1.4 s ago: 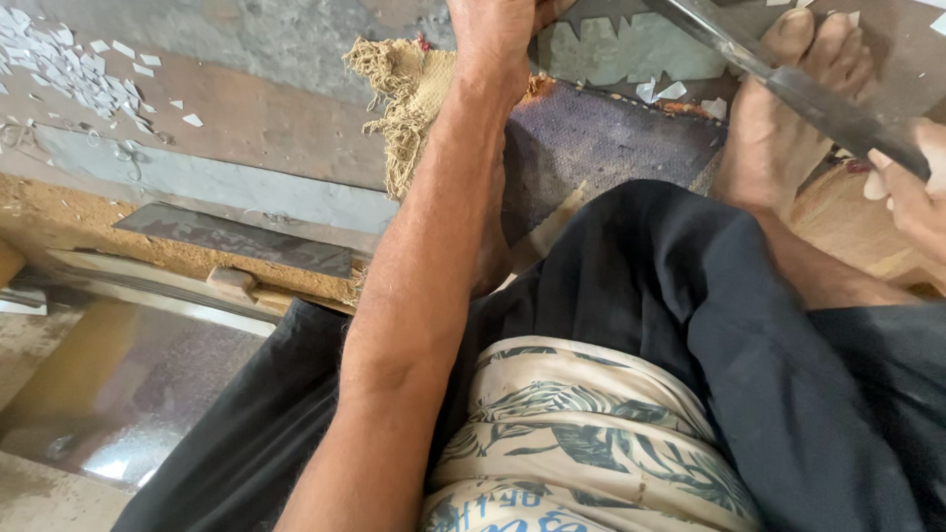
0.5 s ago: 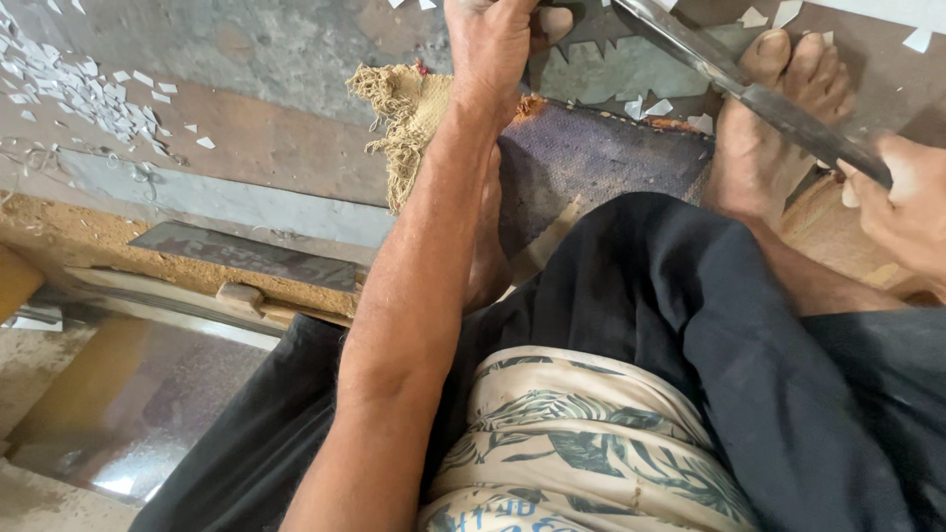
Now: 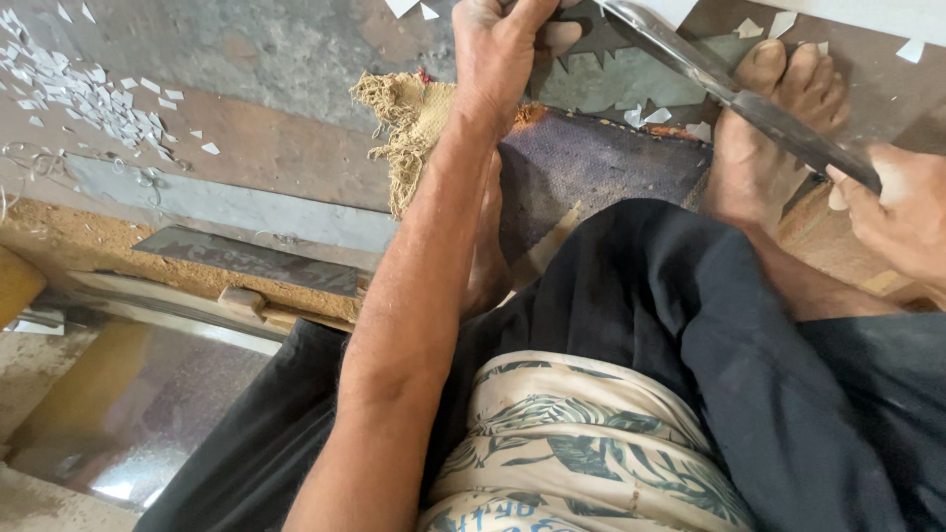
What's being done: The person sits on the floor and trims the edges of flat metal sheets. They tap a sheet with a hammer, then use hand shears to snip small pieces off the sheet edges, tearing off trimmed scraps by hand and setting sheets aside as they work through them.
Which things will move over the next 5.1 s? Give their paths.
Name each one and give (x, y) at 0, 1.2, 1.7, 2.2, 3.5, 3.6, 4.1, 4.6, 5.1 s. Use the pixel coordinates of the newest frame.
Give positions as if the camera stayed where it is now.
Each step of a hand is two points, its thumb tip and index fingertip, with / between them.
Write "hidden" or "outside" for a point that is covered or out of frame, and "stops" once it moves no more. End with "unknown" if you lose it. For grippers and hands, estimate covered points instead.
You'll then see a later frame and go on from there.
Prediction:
large metal hand shears: (746, 103) (742, 93) (738, 91) (734, 85) outside stops
large galvanized metal sheet: (643, 6) outside outside outside outside outside outside hidden hidden
left hand: outside outside outside outside outside (429, 18)/outside outside outside outside
right hand: (838, 170)/(829, 171) (841, 160)/(845, 166) (837, 159)/(841, 164) (829, 151)/(827, 154) (897, 117)/(906, 105) (930, 79)/(936, 59) (883, 71)/(892, 53) (856, 24)/(852, 5) outside

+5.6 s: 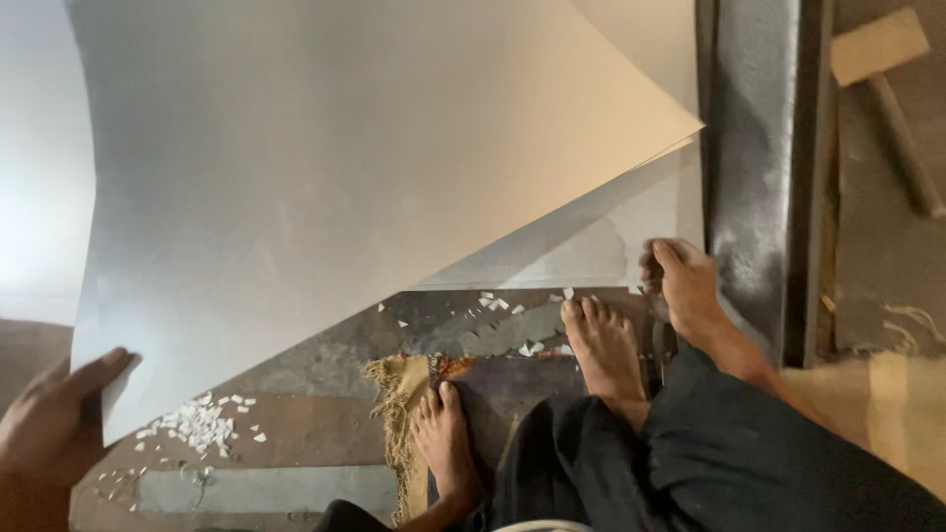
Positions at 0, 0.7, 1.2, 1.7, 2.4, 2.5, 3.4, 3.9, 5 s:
large metal hand shears: (661, 328) (661, 328) (661, 328) (661, 328) (661, 307) (660, 308) (657, 321) (652, 316) (635, 300)
large galvanized metal sheet: (340, 148) (388, 234) (380, 240) (385, 243) (406, 250) (405, 251) (413, 278) (414, 280) (409, 266)
left hand: (126, 348)/(148, 358) (255, 436)/(224, 408) (254, 425)/(235, 410) (408, 374)/(418, 369) (589, 286)/(599, 287) (591, 286)/(601, 288) (599, 284)/(615, 285) (601, 281)/(618, 293) (615, 296)/(622, 296)
right hand: (657, 245)/(645, 251) (643, 241)/(635, 238) (626, 246)/(622, 229) (599, 272)/(599, 262) (584, 347)/(591, 331) (583, 345)/(591, 332) (692, 430)/(698, 424) (685, 420)/(694, 412) (660, 384)/(663, 376)

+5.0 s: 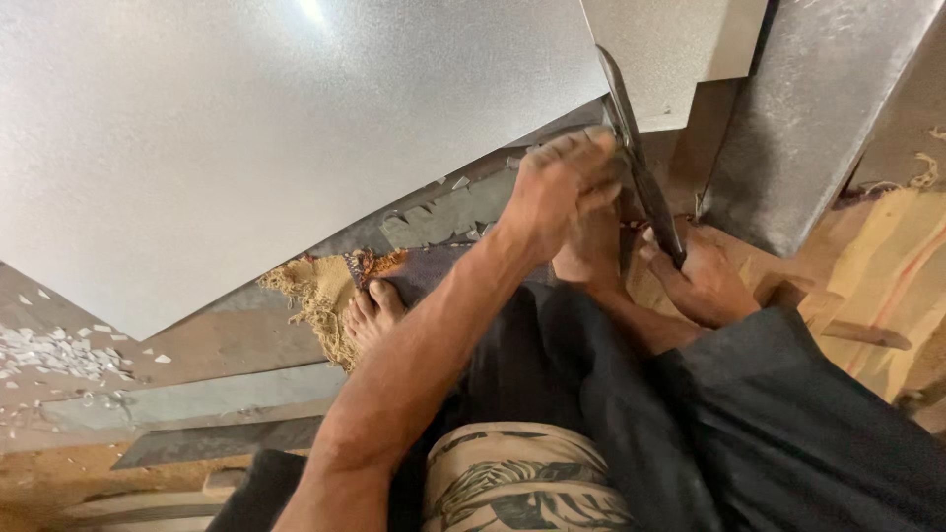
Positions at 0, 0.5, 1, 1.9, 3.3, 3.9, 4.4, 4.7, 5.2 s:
large metal hand shears: (639, 160) (633, 156) (629, 148) (607, 116) hidden hidden (693, 89) stops
large galvanized metal sheet: (266, 111) (260, 74) (252, 69) (236, 46) (292, 53) (261, 61) outside outside outside
left hand: (602, 139)/(607, 130) (525, 126)/(551, 86) (514, 125)/(550, 85) (519, 133)/(549, 94) (120, 299)/(106, 300) (152, 292)/(145, 294) (163, 291)/(160, 289) (190, 293)/(181, 291) (398, 253)/(379, 239)
right hand: (642, 249)/(643, 232) (544, 204)/(545, 184) (540, 202)/(539, 177) (541, 196)/(542, 181) (573, 123)/(580, 120) (586, 138)/(595, 145) outside (647, 66)/(637, 52) (591, 128)/(582, 104)

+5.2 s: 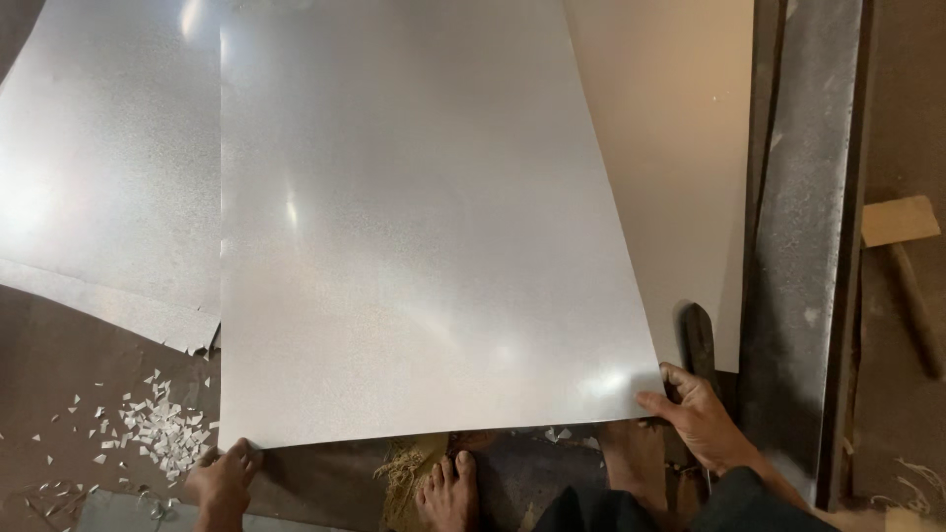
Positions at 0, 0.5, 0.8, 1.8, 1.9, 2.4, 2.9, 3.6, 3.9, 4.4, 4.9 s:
large galvanized metal sheet: (421, 207) (431, 201) (427, 203) (439, 341) (433, 336) (491, 320) (517, 257) (548, 239) (577, 291) stops
notched grey-green metal template: (542, 418) (542, 418) (542, 418) (542, 418) (542, 418) (542, 418) (571, 414) (551, 337) (586, 343) (584, 357) (583, 357)
left hand: (458, 475)/(445, 458) (453, 474)/(444, 455) (456, 473)/(451, 452) (200, 455)/(184, 434) (198, 451)/(181, 431) (223, 423)/(205, 396) (519, 422)/(547, 394) (528, 330)/(535, 320) (577, 371)/(579, 330) (580, 382)/(595, 350) (579, 382)/(595, 351)
right hand: (641, 397)/(634, 383) (634, 372)/(657, 352) (639, 371)/(650, 362) (655, 401)/(656, 374) (653, 394)/(654, 369) (629, 358)/(634, 361) (614, 357)/(621, 359) (624, 369)/(627, 339) (624, 369)/(628, 341) (620, 372)/(630, 352) (619, 369)/(629, 356)

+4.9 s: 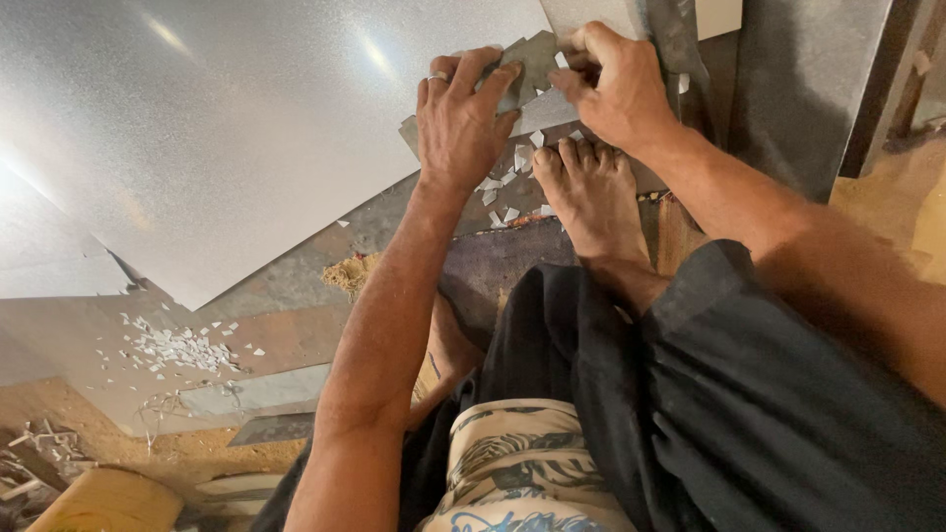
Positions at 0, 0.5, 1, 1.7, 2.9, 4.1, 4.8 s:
large metal hand shears: (680, 62) (680, 62) (680, 62) (680, 62) (673, 110) (633, 101) (631, 102)
large galvanized metal sheet: (281, 96) (225, 95) (227, 136) (233, 148) (251, 105) (219, 98) (222, 93)
notched grey-green metal template: (491, 93) (482, 95) (488, 95) (491, 99) (494, 73) (497, 51) (494, 54)
left hand: (512, 120)/(514, 69) (524, 103)/(558, 105) (518, 95)/(536, 96) (518, 100)/(538, 93) (522, 71)/(543, 67) (534, 47)/(549, 48) (529, 49)/(545, 49)
right hand: (557, 78)/(567, 50) (561, 69)/(577, 49) (567, 66)/(580, 43) (570, 90)/(591, 61) (583, 171)/(580, 153) (642, 197)/(644, 178) (648, 208)/(645, 182)

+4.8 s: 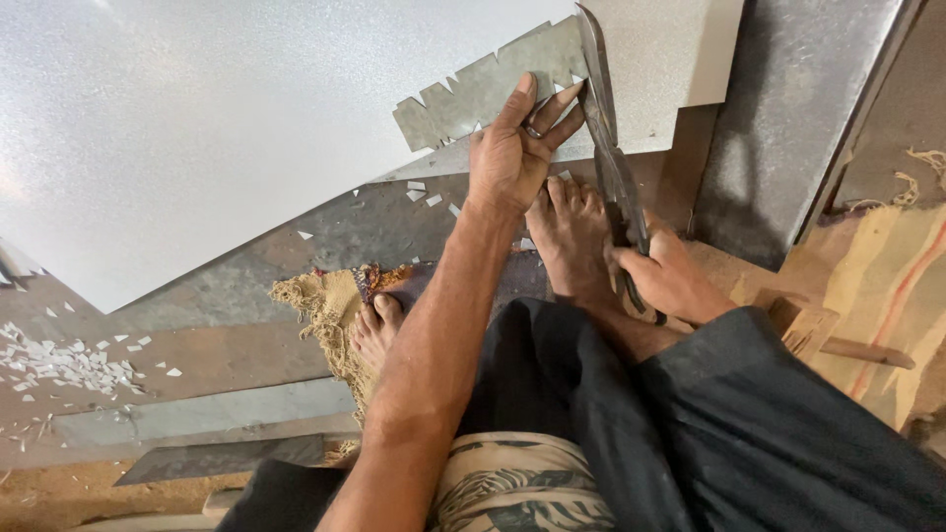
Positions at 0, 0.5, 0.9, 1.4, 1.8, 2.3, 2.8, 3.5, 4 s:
large metal hand shears: (610, 151) (613, 146) (609, 135) (611, 133) (596, 123) (594, 116) (594, 119) (570, 116) (566, 117)
notched grey-green metal template: (489, 84) (494, 75) (493, 74) (496, 59) (503, 55) (505, 53) (503, 55) (509, 35) (508, 36)
left hand: (525, 86)/(538, 88) (534, 75)/(551, 71) (537, 75)/(551, 67) (535, 60)/(552, 57) (540, 56)/(550, 39) (544, 55)/(557, 42) (486, 81)/(503, 82) (500, 61)/(517, 54) (510, 65)/(522, 60)
right hand: (617, 252)/(614, 227) (632, 265)/(622, 197) (623, 257)/(612, 197) (622, 260)/(611, 192) (623, 250)/(597, 186) (603, 228)/(587, 220) (608, 238)/(595, 175) (603, 236)/(583, 173) (597, 232)/(570, 180)

